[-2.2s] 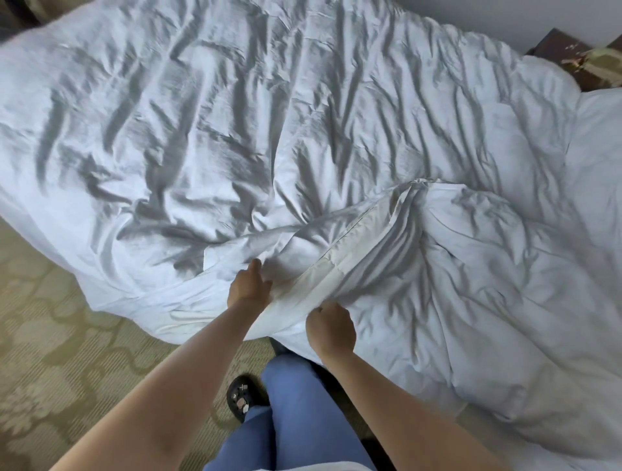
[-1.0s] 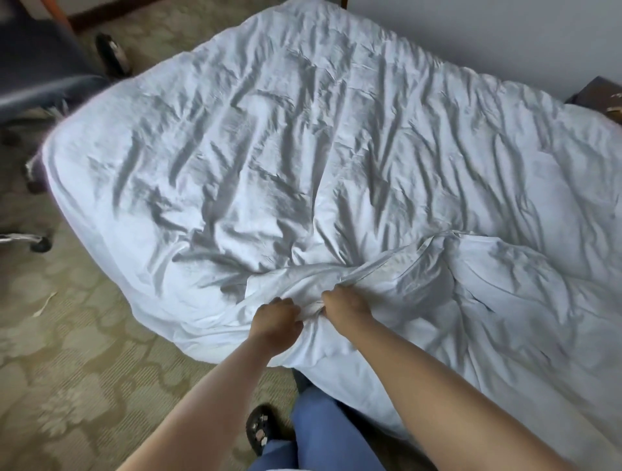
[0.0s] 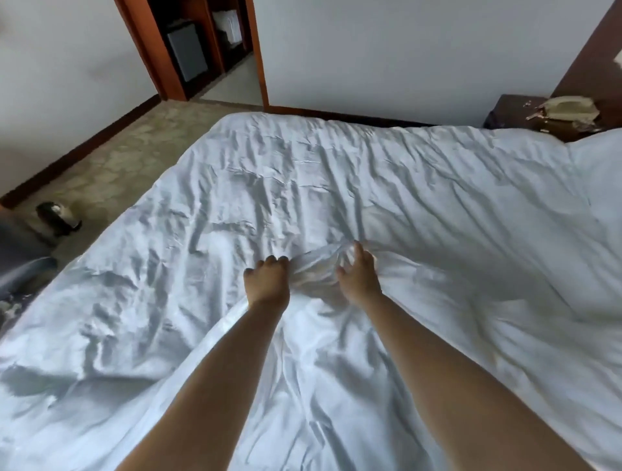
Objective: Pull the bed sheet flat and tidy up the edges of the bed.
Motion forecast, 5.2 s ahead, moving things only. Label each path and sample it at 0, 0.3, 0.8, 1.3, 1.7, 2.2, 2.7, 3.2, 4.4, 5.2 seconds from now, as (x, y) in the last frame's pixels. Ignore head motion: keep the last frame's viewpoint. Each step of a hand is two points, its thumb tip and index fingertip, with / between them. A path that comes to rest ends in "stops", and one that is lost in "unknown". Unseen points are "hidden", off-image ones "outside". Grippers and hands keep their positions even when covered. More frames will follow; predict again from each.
white quilt: (340, 262) (327, 265) (259, 295) (252, 271) (258, 259) (183, 232) (183, 245) (215, 252) (160, 246) (86, 197)
left hand: (276, 276)/(282, 263) (281, 300)/(277, 289) (203, 385)/(206, 372) (173, 442)/(205, 369) (187, 403)/(214, 362) (138, 260)/(156, 239) (71, 387)/(74, 388) (71, 443)/(130, 374) (60, 339)/(95, 300) (70, 230)/(90, 233)
right hand: (339, 260)/(355, 241) (308, 305)/(319, 276) (234, 392)/(262, 372) (211, 395)/(274, 397) (213, 390)/(261, 391) (151, 291)/(151, 277) (119, 385)/(166, 382) (124, 396)/(165, 394) (51, 364)/(114, 358) (6, 235)/(23, 238)

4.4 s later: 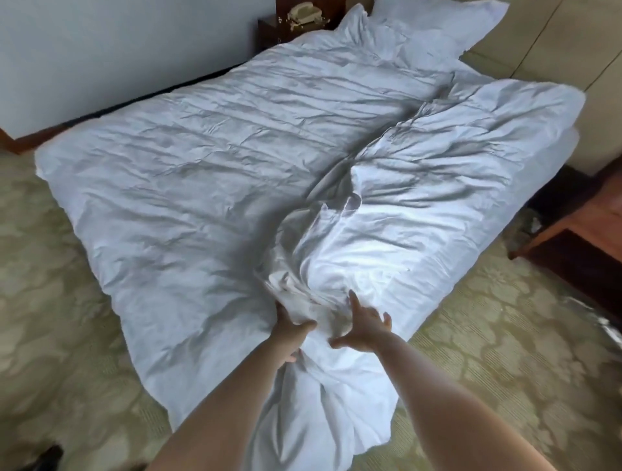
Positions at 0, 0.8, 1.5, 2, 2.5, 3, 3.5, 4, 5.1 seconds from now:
white quilt: (311, 185) (236, 185) (189, 166) (128, 119) (129, 101) (162, 119) (158, 129) (29, 99) (138, 113)
left hand: (317, 320)/(279, 299) (192, 272)/(212, 257) (164, 267)/(189, 249) (124, 174)/(152, 164) (106, 199)/(114, 201) (99, 211)/(117, 212) (76, 227)/(109, 223) (21, 147)/(30, 144) (71, 192)/(101, 165)
right hand: (330, 343)/(353, 290) (165, 318)/(189, 300) (109, 306)/(165, 291) (78, 187)/(126, 188) (44, 218)/(89, 209) (57, 252)/(106, 231) (79, 256)/(94, 254) outside (47, 198)/(71, 194)

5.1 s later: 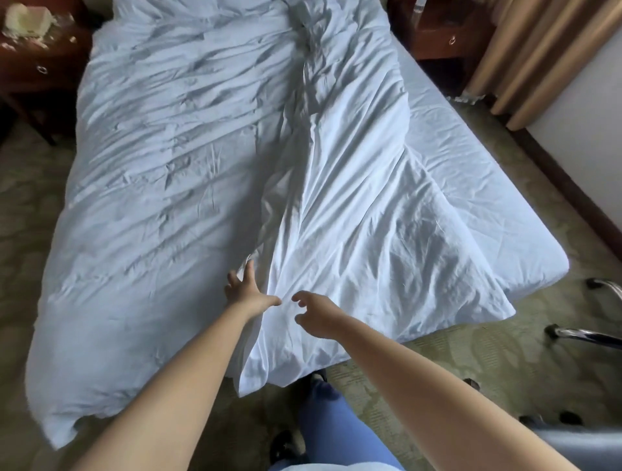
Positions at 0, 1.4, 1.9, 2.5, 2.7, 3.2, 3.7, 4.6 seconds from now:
white quilt: (258, 160) (208, 157) (195, 156) (224, 157) (229, 155) (205, 152) (151, 153) (164, 153)
left hand: (281, 300)/(249, 261) (206, 315)/(199, 312) (206, 250)/(211, 255) (210, 244)/(210, 245) (232, 275)/(204, 266) (229, 283)/(239, 282) (204, 257)/(214, 263) (205, 267)/(218, 271)
right hand: (300, 313)/(293, 294) (238, 273)/(247, 262) (228, 293)/(228, 281) (222, 312)/(220, 300) (223, 316)/(225, 302) (212, 304)/(243, 285) (197, 298)/(203, 300) (155, 314)/(202, 290)

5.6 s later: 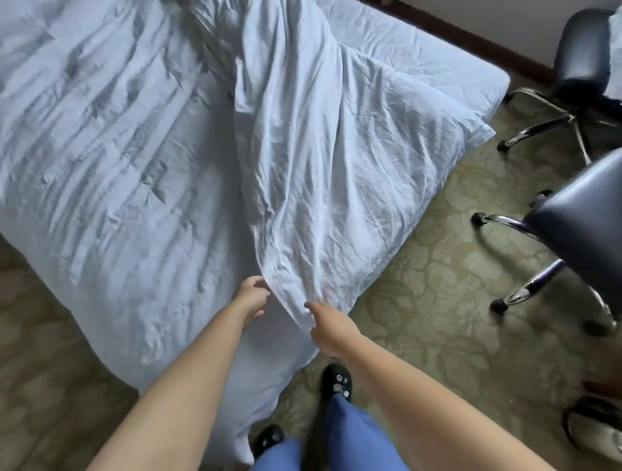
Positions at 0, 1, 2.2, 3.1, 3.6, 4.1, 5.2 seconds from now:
white quilt: (204, 141) (16, 162) (16, 162) (179, 51) outside outside (102, 95)
left hand: (267, 294)/(269, 279) (70, 288)/(92, 257) (216, 137)/(240, 131) (239, 110)/(247, 103) (120, 79)/(139, 86) (83, 100)/(91, 95) (91, 181)/(105, 183)
right hand: (322, 323)/(306, 300) (94, 306)/(114, 265) (245, 190)/(264, 171) (227, 142)/(249, 134) (158, 127)/(158, 124) (134, 134)/(132, 140) (132, 236)/(150, 229)

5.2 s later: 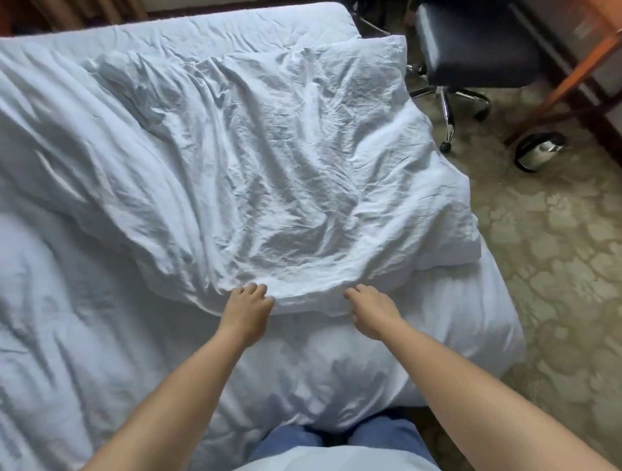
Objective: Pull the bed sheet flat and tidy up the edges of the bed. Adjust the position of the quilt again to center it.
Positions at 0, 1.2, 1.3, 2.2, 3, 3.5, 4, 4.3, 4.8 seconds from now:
white quilt: (194, 238) (293, 200) (301, 190) (181, 230) (181, 230) (181, 230) (181, 230) (203, 217) (209, 206)
left hand: (247, 332)/(258, 318) (361, 224)/(381, 196) (366, 190)/(391, 157) (398, 254)/(403, 232) (151, 415)/(157, 370) (23, 346)/(53, 309) (65, 244)/(86, 219) (100, 213)/(122, 189) (122, 184)/(136, 176)
right hand: (357, 307)/(348, 293) (446, 200)/(436, 203) (465, 144)/(453, 154) (448, 245)/(440, 213) (237, 380)/(215, 320) (114, 295)/(107, 266) (134, 239)/(129, 205) (159, 250)/(174, 214) (166, 199)/(175, 189)

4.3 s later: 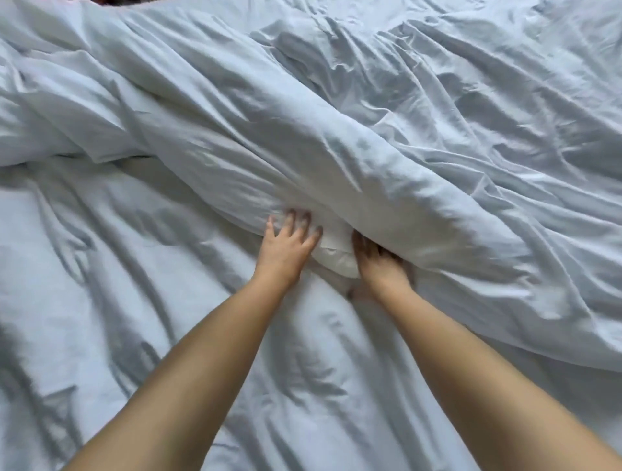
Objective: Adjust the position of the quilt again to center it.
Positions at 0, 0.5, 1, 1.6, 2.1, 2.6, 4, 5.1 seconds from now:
white quilt: (326, 223) (340, 214) (319, 244) (304, 364) (342, 426) outside (127, 353) (79, 348)
left hand: (294, 253)/(318, 220) (312, 210)/(323, 198) (211, 306)/(236, 289) outside outside outside outside outside
right hand: (365, 304)/(371, 251) (364, 230)/(364, 213) (356, 313)/(342, 290) outside outside outside (35, 360)/(47, 320) outside

